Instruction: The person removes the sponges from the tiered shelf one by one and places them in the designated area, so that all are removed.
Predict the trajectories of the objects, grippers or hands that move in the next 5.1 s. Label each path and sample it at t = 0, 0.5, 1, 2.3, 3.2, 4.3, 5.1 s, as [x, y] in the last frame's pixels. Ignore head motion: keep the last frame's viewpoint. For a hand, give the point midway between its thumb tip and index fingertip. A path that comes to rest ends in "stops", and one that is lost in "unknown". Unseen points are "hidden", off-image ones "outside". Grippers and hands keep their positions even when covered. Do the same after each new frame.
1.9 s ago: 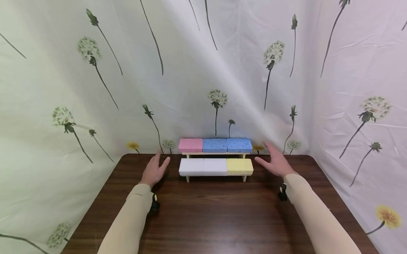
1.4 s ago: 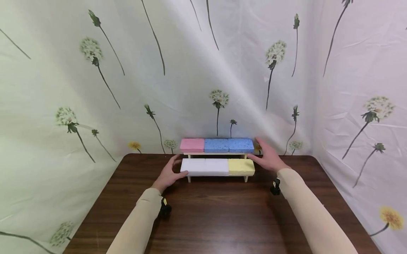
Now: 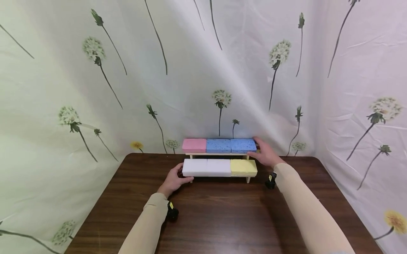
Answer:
blue sponge: [244, 145] [246, 145] [253, 146] [271, 156] [267, 166] [267, 166] [267, 163]
right hand: [242, 144] [244, 145] [252, 144] [270, 157] [265, 166] [265, 166] [257, 156]

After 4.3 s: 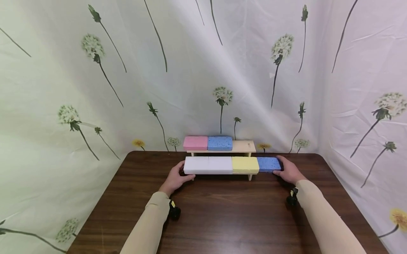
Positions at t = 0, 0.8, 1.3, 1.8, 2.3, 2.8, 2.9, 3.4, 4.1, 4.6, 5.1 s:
right hand: [267, 163] [258, 154] [244, 148] [231, 144] [226, 143] [223, 143] [222, 142] [220, 142] [220, 143] [222, 142] [224, 141]

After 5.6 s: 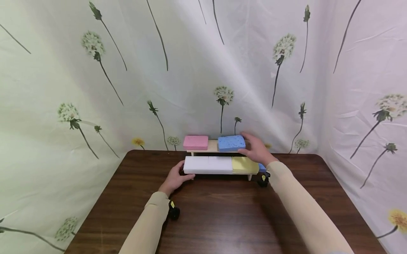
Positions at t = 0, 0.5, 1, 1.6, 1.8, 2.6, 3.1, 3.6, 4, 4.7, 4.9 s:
blue sponge: [231, 143] [239, 143] [248, 143] [255, 145] [259, 145] [271, 147] [278, 149] [284, 151] [290, 156] [293, 162] [292, 164]
right hand: [231, 141] [238, 142] [247, 142] [254, 144] [257, 145] [270, 146] [276, 149] [283, 151] [289, 155] [293, 162] [293, 164]

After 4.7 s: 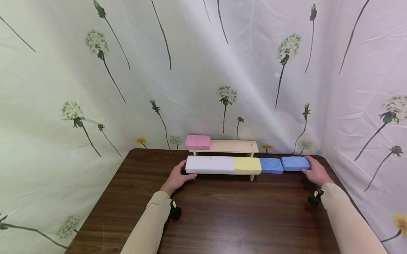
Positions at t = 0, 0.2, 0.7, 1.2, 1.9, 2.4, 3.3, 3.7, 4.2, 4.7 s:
right hand: [295, 163] [296, 165] [296, 166] [295, 167] [293, 164] [280, 152] [252, 143] [240, 142] [230, 142] [220, 143]

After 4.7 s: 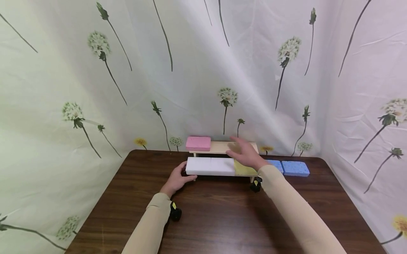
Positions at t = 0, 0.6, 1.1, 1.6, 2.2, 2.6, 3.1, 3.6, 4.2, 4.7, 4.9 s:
pink sponge: [198, 143] [198, 143] [198, 143] [198, 143] [198, 143] [198, 143] [199, 143] [199, 143] [202, 143] [207, 144] [209, 144]
right hand: [220, 144] [212, 145] [209, 146] [205, 145] [200, 145] [197, 146] [196, 145] [197, 144] [200, 144] [206, 144] [208, 144]

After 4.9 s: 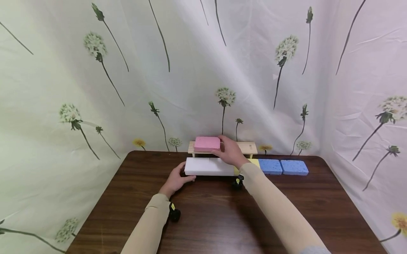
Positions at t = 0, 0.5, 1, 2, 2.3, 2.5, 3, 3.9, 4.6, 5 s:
pink sponge: [207, 144] [213, 144] [221, 146] [237, 147] [243, 148] [247, 149] [255, 150] [270, 158] [279, 168] [278, 176]
right hand: [206, 144] [212, 144] [220, 146] [236, 148] [242, 149] [245, 150] [254, 151] [269, 160] [278, 170] [277, 177]

